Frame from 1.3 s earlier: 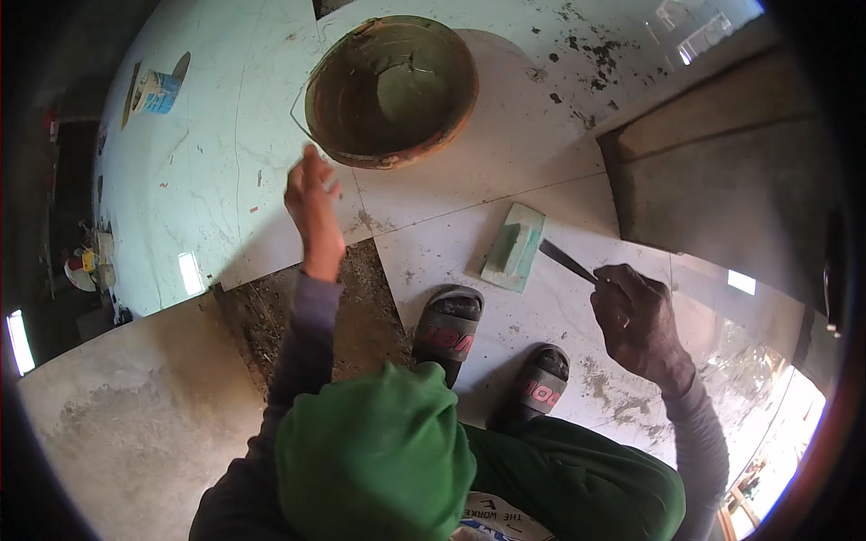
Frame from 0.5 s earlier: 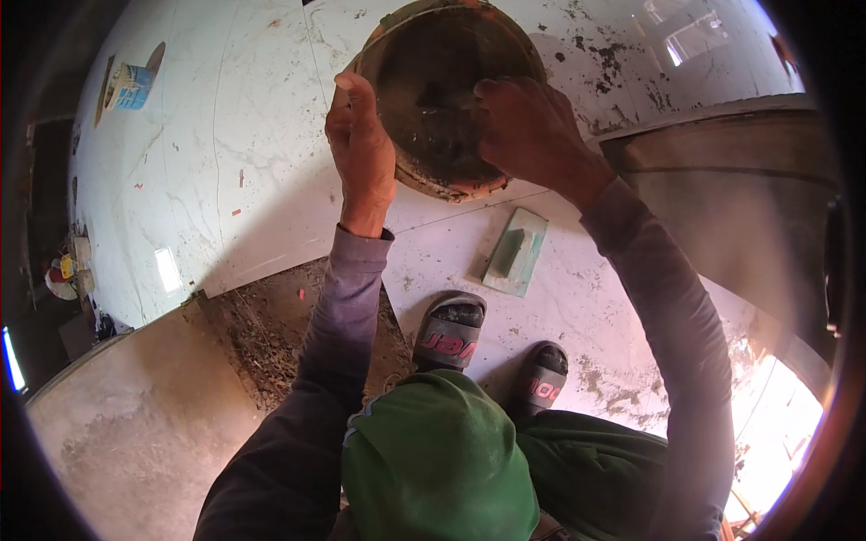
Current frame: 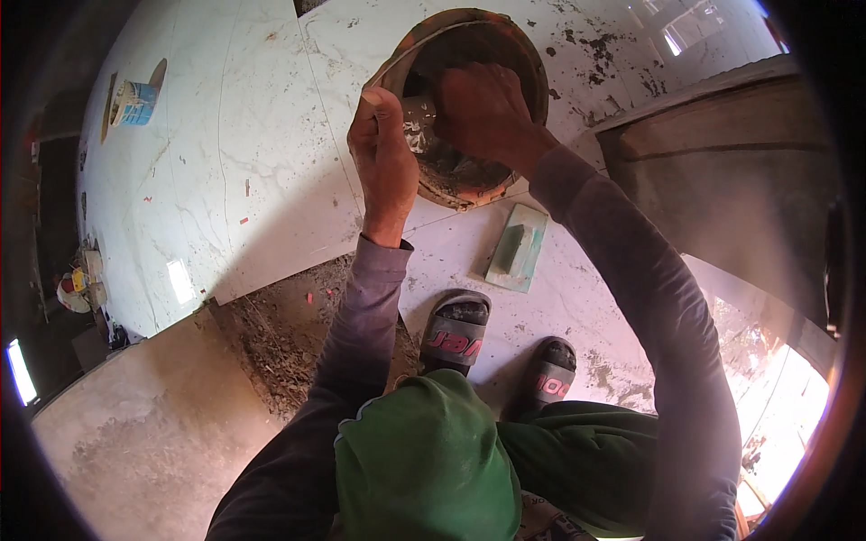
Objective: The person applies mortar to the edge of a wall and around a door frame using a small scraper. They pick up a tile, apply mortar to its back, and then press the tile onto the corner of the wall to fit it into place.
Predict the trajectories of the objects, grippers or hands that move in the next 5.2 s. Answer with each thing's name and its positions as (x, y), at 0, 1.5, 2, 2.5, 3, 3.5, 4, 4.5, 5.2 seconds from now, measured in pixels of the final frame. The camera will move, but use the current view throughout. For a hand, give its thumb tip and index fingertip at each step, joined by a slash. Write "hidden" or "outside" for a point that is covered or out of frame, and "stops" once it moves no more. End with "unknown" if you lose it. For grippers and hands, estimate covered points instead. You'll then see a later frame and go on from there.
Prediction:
brown mortar bucket: (463, 108) (406, 108) stops
small metal scraper: (425, 119) (623, 251) (617, 252) (611, 313) (686, 282) (677, 265) (670, 270) stops
green plastering float: (517, 248) (551, 249) (579, 256) (540, 191) (589, 259) (593, 242) (608, 238) (613, 243) (610, 217)
left hand: (374, 90)/(395, 124) (524, 255)/(546, 240) (548, 254)/(578, 242) (468, 161)/(528, 170) (559, 230)/(590, 232) (573, 239)/(592, 224) (605, 232)/(611, 231) (601, 239)/(610, 231) (596, 220)/(604, 211)
right hand: (443, 116)/(443, 92) (633, 289)/(645, 268) (621, 281)/(634, 260) (612, 339)/(619, 326) (678, 263)/(658, 259) (699, 246)/(672, 229) (692, 244)/(677, 227) (692, 244)/(675, 230) (690, 247)/(671, 240)

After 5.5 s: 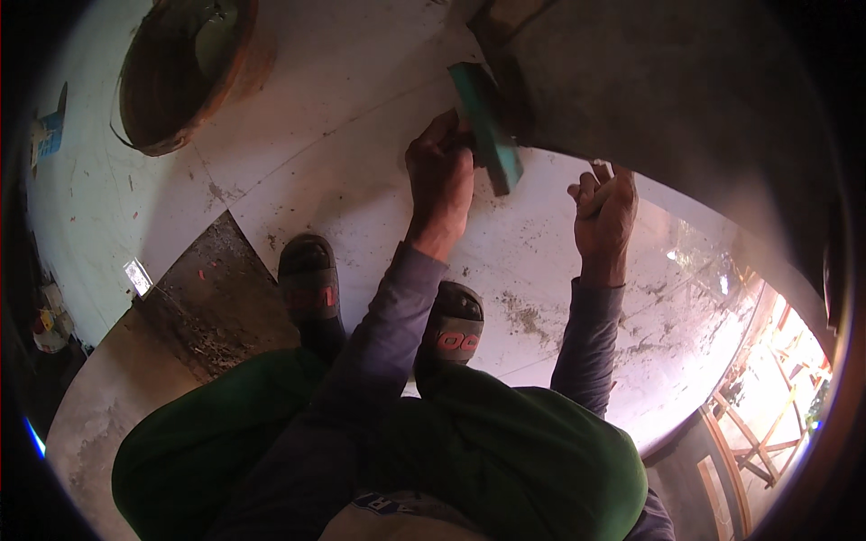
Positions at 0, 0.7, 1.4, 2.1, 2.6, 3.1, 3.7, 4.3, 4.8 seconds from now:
green plastering float: (486, 128) (473, 113) (523, 142) (505, 138) (461, 109) (507, 124) (505, 211) (488, 84) (511, 162)
left hand: (475, 131)/(487, 115) (457, 117)/(470, 106) (500, 146)/(510, 129) (489, 144)/(496, 130) (441, 112)/(448, 101) (484, 120)/(486, 112) (489, 198)/(493, 185) (466, 89)/(469, 83) (489, 160)/(494, 142)

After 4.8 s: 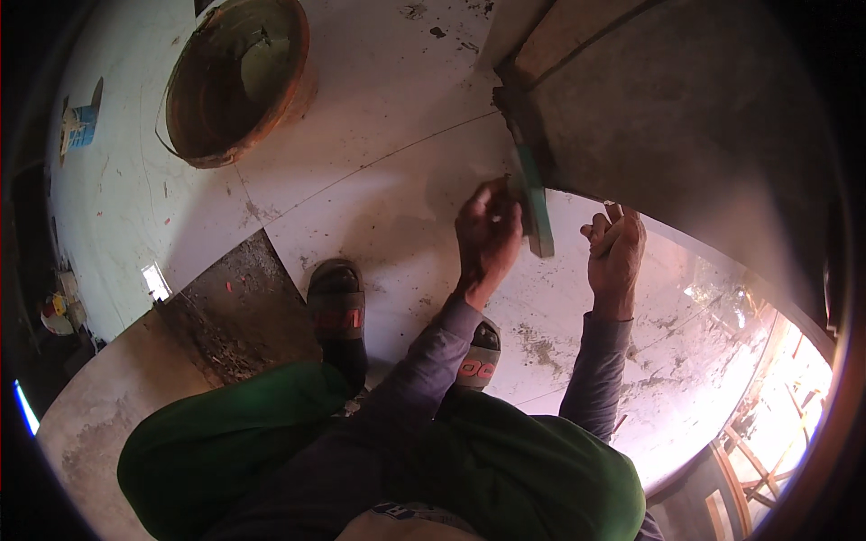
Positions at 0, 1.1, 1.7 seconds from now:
small metal scraper: (610, 235) (636, 206) (639, 198)
green plastering float: (533, 200) (495, 158) (511, 124)
left hand: (513, 199)/(519, 182) (483, 158)/(487, 139) (490, 118)/(487, 104)
right hand: (628, 203)/(610, 195) (636, 190)/(605, 177) (631, 189)/(601, 176)

